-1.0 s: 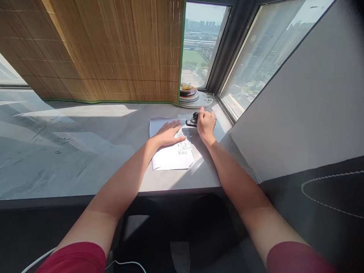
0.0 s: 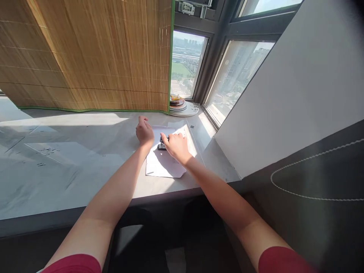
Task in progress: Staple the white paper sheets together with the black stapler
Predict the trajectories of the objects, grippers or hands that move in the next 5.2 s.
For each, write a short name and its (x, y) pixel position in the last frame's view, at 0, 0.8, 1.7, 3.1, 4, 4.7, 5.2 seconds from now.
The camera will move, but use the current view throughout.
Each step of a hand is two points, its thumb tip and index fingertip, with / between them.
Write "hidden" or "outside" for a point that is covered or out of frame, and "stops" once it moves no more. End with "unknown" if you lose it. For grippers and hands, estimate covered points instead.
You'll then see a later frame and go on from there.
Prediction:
black stapler: (164, 143) (189, 148) (189, 148) (162, 144) (160, 147) (162, 149) (158, 149)
white paper sheets: (167, 153) (187, 153) (119, 165) (163, 159) stops
left hand: (144, 123)/(149, 120) (143, 126)/(149, 122) (86, 158)/(87, 152) (163, 164)/(155, 151) (122, 150)/(129, 144) (134, 148)/(139, 143) (143, 147)/(147, 150)
right hand: (165, 137)/(170, 142) (183, 134)/(183, 128) (120, 140)/(125, 128) (172, 151)/(169, 148) (174, 147)/(173, 151) (169, 157)/(168, 153) (171, 157)/(161, 150)

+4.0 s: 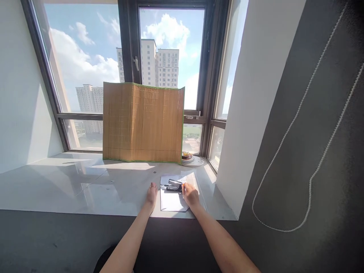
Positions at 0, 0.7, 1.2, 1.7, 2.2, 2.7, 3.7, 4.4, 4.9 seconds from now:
left hand: (151, 182)/(155, 181) (158, 183)/(161, 180) (164, 181)/(166, 184) unknown
right hand: (184, 185)/(183, 189) (180, 192)/(179, 189) (181, 192)/(175, 185) (178, 191)/(179, 190) (176, 192)/(174, 191) (193, 185)/(191, 185) (192, 187)/(192, 188) (192, 186)/(191, 188) (176, 191)/(178, 190)

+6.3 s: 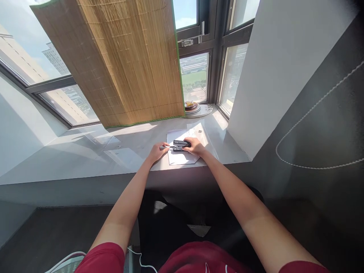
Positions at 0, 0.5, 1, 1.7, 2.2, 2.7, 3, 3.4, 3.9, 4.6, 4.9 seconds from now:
black stapler: (181, 146) (180, 145) (184, 143) (176, 148) (195, 152) (178, 154) stops
white paper sheets: (183, 148) (183, 148) (183, 148) (181, 148) (198, 151) (203, 147) (188, 147) (158, 151) (178, 152) (183, 150) (183, 150)
left hand: (169, 148)/(169, 147) (170, 149)/(171, 147) (169, 148)/(170, 148) (161, 146)/(162, 144) (162, 148)/(163, 148) (162, 148)/(164, 148) (149, 149)/(151, 148) (136, 150)/(137, 148) (135, 151)/(137, 149) (171, 148)/(172, 145) (169, 147)/(171, 145)
right hand: (183, 148)/(185, 146) (182, 149)/(185, 147) (185, 144)/(186, 141) (177, 152)/(177, 148) (196, 155)/(196, 150) (200, 135)/(199, 131) (182, 135)/(185, 130) (154, 139)/(158, 134) (175, 140)/(178, 133) (188, 134)/(184, 137) (184, 154)/(182, 146)

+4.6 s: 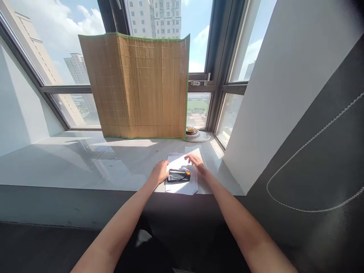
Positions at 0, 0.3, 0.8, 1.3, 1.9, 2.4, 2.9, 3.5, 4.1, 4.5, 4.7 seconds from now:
black stapler: (179, 176) (178, 176) (182, 166) stops
left hand: (169, 169)/(170, 165) (166, 168)/(169, 166) (167, 168)/(170, 164) (169, 169)/(171, 165) (170, 169)/(170, 165) (170, 169)/(170, 165) (170, 168)/(170, 165) (169, 168)/(170, 166) (167, 166)/(169, 165) (200, 182)/(200, 180) (200, 183)/(202, 182)
right hand: (188, 158)/(183, 160) (182, 177)/(180, 168) (186, 170)/(186, 167) (190, 158)/(197, 163) (204, 155)/(203, 167) (196, 162)/(199, 170) (200, 167)/(201, 174) (212, 168)/(208, 175) (213, 164)/(210, 171) stops

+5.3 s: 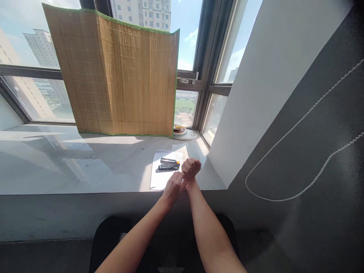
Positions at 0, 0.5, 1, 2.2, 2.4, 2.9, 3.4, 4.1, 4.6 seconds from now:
black stapler: (169, 165) (169, 164) (169, 166) (168, 165) (168, 166) (165, 166) (152, 166) (165, 164) (157, 164)
left hand: (184, 179)/(186, 181) (163, 167)/(163, 158) (162, 171)/(162, 165) (138, 161)/(145, 158) (138, 161)/(145, 158) (139, 162)/(145, 158) (139, 161)/(145, 157) (154, 161)/(152, 158) (157, 163)/(156, 161)
right hand: (198, 160)/(196, 168) (198, 156)/(196, 166) (184, 154)/(187, 161) (176, 160)/(177, 160) (176, 159)/(177, 158) (165, 168)/(166, 165) (155, 169)/(147, 168) (163, 165)/(163, 160) (157, 165)/(153, 167)

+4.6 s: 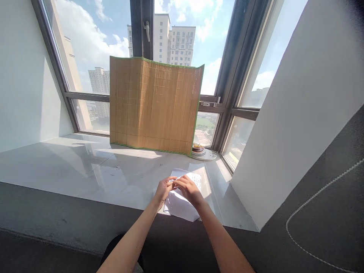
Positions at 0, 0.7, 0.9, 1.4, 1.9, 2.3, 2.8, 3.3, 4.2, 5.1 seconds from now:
black stapler: (177, 183) (186, 188) (186, 188) (186, 188) (186, 185) (185, 185) (186, 186) (186, 186) (191, 182) (188, 190)
left hand: (178, 182)/(176, 179) (168, 176)/(167, 181) (163, 164)/(165, 165) (165, 176)/(168, 175) (174, 181)/(175, 182) (173, 180)/(175, 178) (175, 182)/(177, 182) (176, 183)/(178, 184) (174, 183)/(177, 184) (177, 189)/(169, 189)
right hand: (177, 184)/(173, 186) (207, 175)/(208, 174) (208, 186)/(206, 187) (208, 184)/(204, 184) (187, 190)/(186, 184) (187, 192)/(186, 184) (188, 192)/(186, 184) (188, 192)/(186, 184) (194, 185)/(191, 178) (190, 190)/(186, 185)

